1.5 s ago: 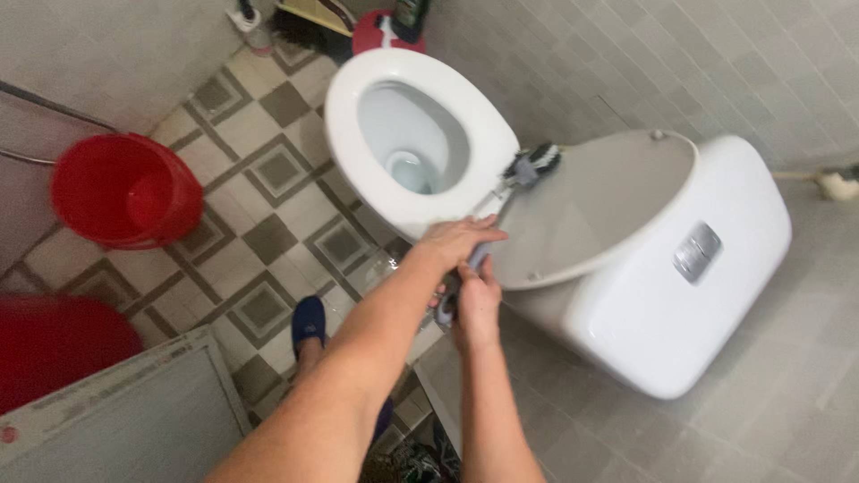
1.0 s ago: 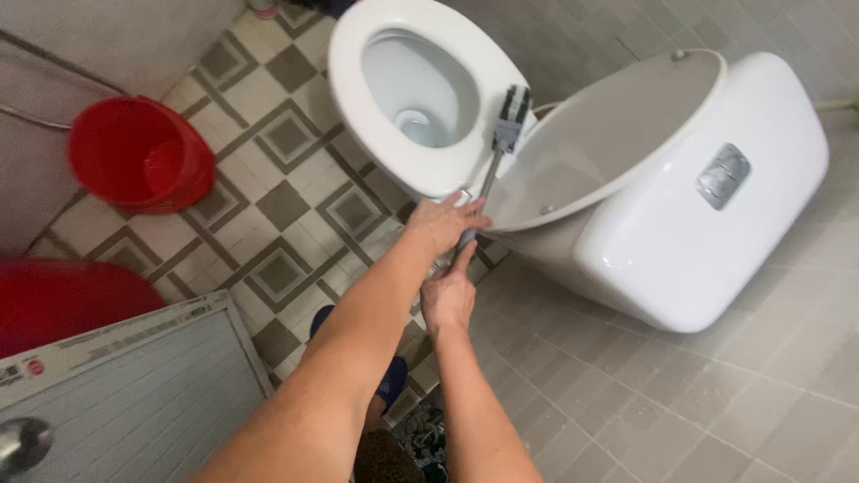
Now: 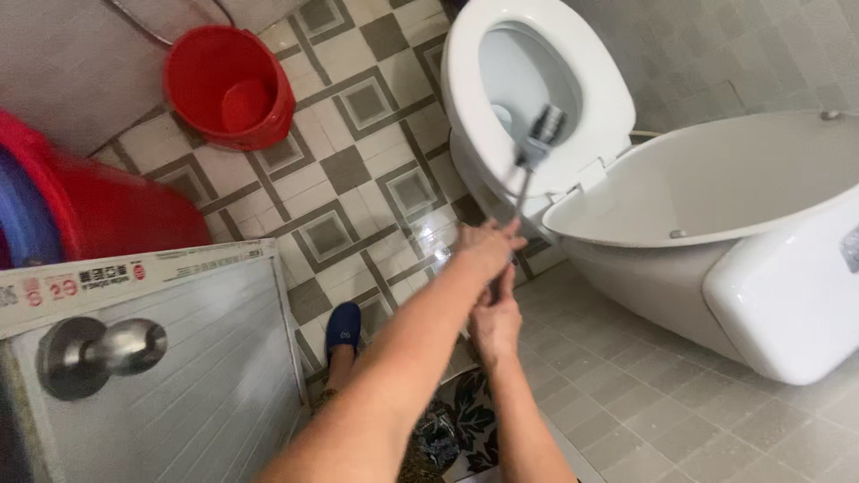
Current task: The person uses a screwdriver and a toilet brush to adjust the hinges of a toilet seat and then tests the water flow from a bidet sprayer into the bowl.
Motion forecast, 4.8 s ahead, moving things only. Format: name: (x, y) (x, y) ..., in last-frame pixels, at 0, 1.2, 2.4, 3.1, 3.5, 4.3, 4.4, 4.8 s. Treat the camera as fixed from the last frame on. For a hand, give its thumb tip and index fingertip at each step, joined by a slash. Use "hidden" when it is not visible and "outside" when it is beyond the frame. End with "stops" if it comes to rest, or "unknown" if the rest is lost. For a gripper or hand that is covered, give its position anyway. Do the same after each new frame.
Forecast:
grey toilet brush with black bristles: (521, 201) (474, 155) (607, 53) (633, 135) (656, 133) (730, 72) (736, 62) (759, 39)
left hand: (499, 260)/(524, 244) (435, 191)/(476, 175) (579, 113)/(628, 51) (633, 179)/(667, 147) (642, 170)/(678, 127) (766, 82)/(777, 68) (771, 81)/(779, 60) (777, 52)/(775, 19)
right hand: (480, 288)/(511, 260) (456, 197)/(455, 180) (698, 75)/(649, 61) (688, 175)/(675, 153) (730, 160)/(707, 157) outside outside outside

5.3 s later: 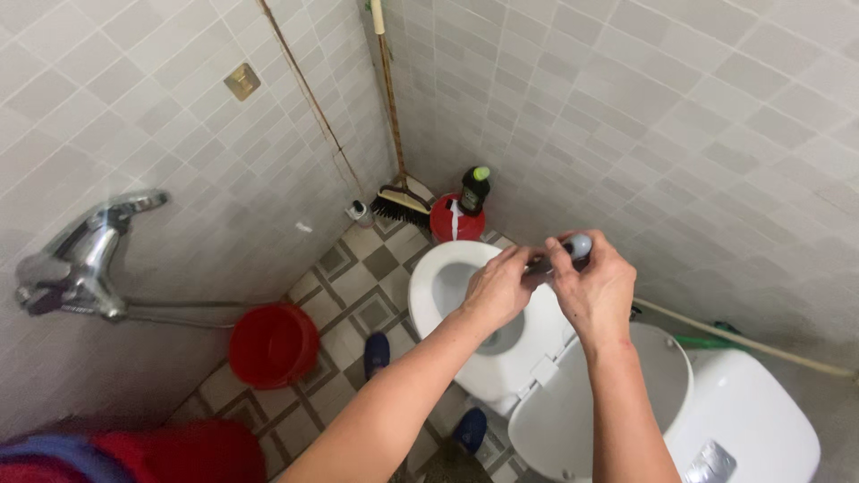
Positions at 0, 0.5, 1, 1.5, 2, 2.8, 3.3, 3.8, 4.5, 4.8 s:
grey toilet brush with black bristles: (540, 266) (483, 181) (489, 179) (498, 170) (460, 170) stops
cream bidet sprayer with hose: outside outside outside outside outside (857, 361) (852, 297) (599, 262) (468, 369) (423, 410)
left hand: (541, 276)/(540, 253) (468, 182)/(478, 166) (476, 198)/(483, 167) (494, 180)/(496, 153) (540, 238)/(576, 198) (786, 365)/(826, 340) (758, 334)/(784, 293) (576, 273)/(588, 212) (483, 377)/(489, 324) (434, 405)/(439, 350)
right hand: (554, 240)/(567, 240) (490, 149)/(500, 153) (491, 155)/(503, 160) (503, 151)/(524, 153) (569, 214)/(572, 216) (817, 354)/(856, 374) (815, 300)/(852, 307) (577, 273)/(594, 260) (463, 384)/(471, 334) (405, 435)/(432, 373)

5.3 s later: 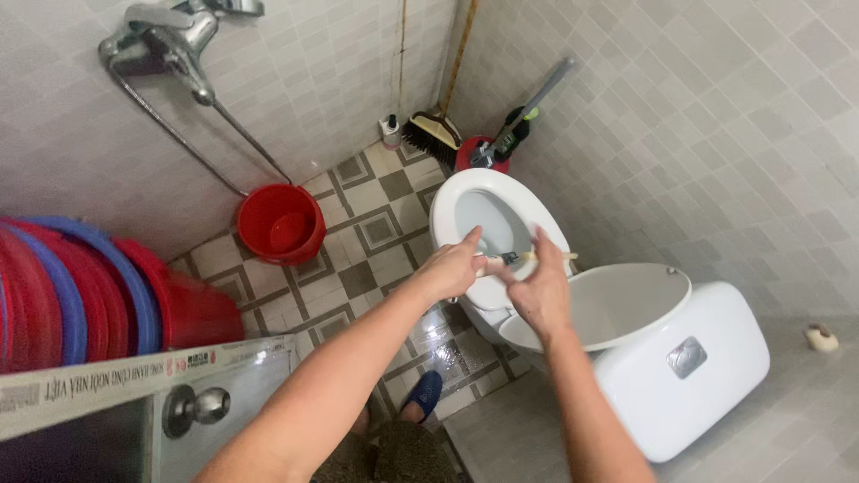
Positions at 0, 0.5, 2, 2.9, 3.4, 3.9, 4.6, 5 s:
cream bidet sprayer with hose: (494, 262) (522, 335) (727, 265) (585, 310) (636, 278) (545, 328) (505, 368) (521, 337)
left hand: (492, 267)/(475, 221) (521, 293)/(546, 278) (652, 228)/(627, 231) (569, 254)/(543, 247) (591, 223)/(565, 218) (536, 271)/(518, 263) (505, 312)/(490, 297) (521, 281)/(502, 269)
right hand: (492, 258)/(531, 236) (513, 307)/(509, 297) (715, 288)/(694, 264) (560, 356)/(573, 328) (621, 318)/(627, 293) (518, 372)/(538, 346) (475, 404)/(497, 379) (491, 371)/(509, 343)

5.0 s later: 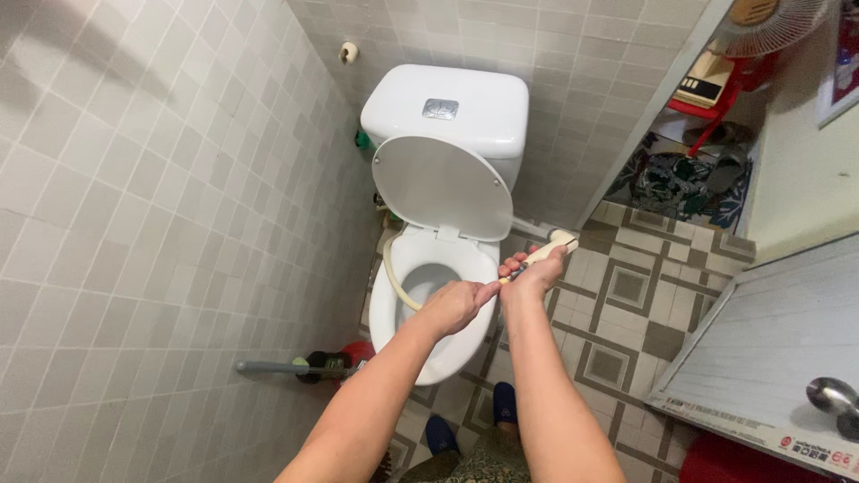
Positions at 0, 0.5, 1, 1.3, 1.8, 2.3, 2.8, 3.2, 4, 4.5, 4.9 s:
cream bidet sprayer with hose: (542, 254) (484, 269) (535, 280) (485, 216) (437, 158) (568, 221) (572, 225) (582, 280) (549, 287) (461, 253) (414, 235)
left hand: (497, 285)/(487, 303) (443, 301)/(431, 325) (487, 305)/(477, 319) (439, 266)/(442, 276) (406, 227)/(414, 230) (519, 259)/(504, 280) (534, 272)/(514, 293) (543, 299)/(519, 316) (518, 307)/(499, 324) (431, 286)/(427, 318) (392, 285)/(404, 308)
right hand: (569, 251)/(535, 252) (505, 261)/(479, 268) (564, 277)/(530, 275) (507, 205)/(478, 211) (451, 142)/(429, 155) (592, 217)/(560, 214) (595, 219)/(563, 219) (606, 276)/(576, 272) (570, 283)/(548, 284) (480, 240)/(459, 249) (423, 219)/(409, 235)

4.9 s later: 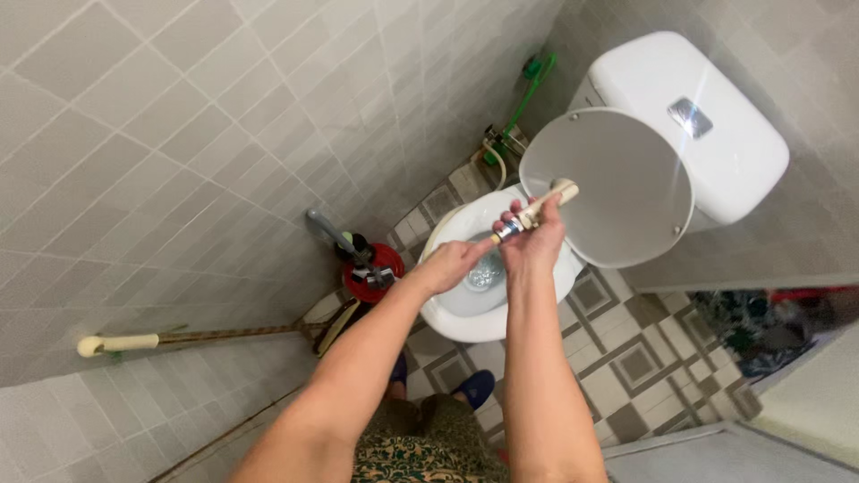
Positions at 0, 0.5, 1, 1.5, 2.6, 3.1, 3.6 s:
cream bidet sprayer with hose: (540, 208) (550, 202) (540, 197) (552, 198) (549, 220) (565, 241) (636, 312)
left hand: (489, 244)/(478, 268) (489, 252)/(501, 248) (489, 248)/(514, 235) (500, 255)/(507, 263) (504, 259)/(497, 281) (510, 267)/(492, 281) (586, 318)/(546, 325)
right hand: (561, 198)/(534, 204) (573, 189)/(544, 193) (559, 177)/(538, 186) (569, 186)/(546, 193) (576, 206)/(546, 212) (598, 240)/(555, 227) (663, 317)/(631, 300)

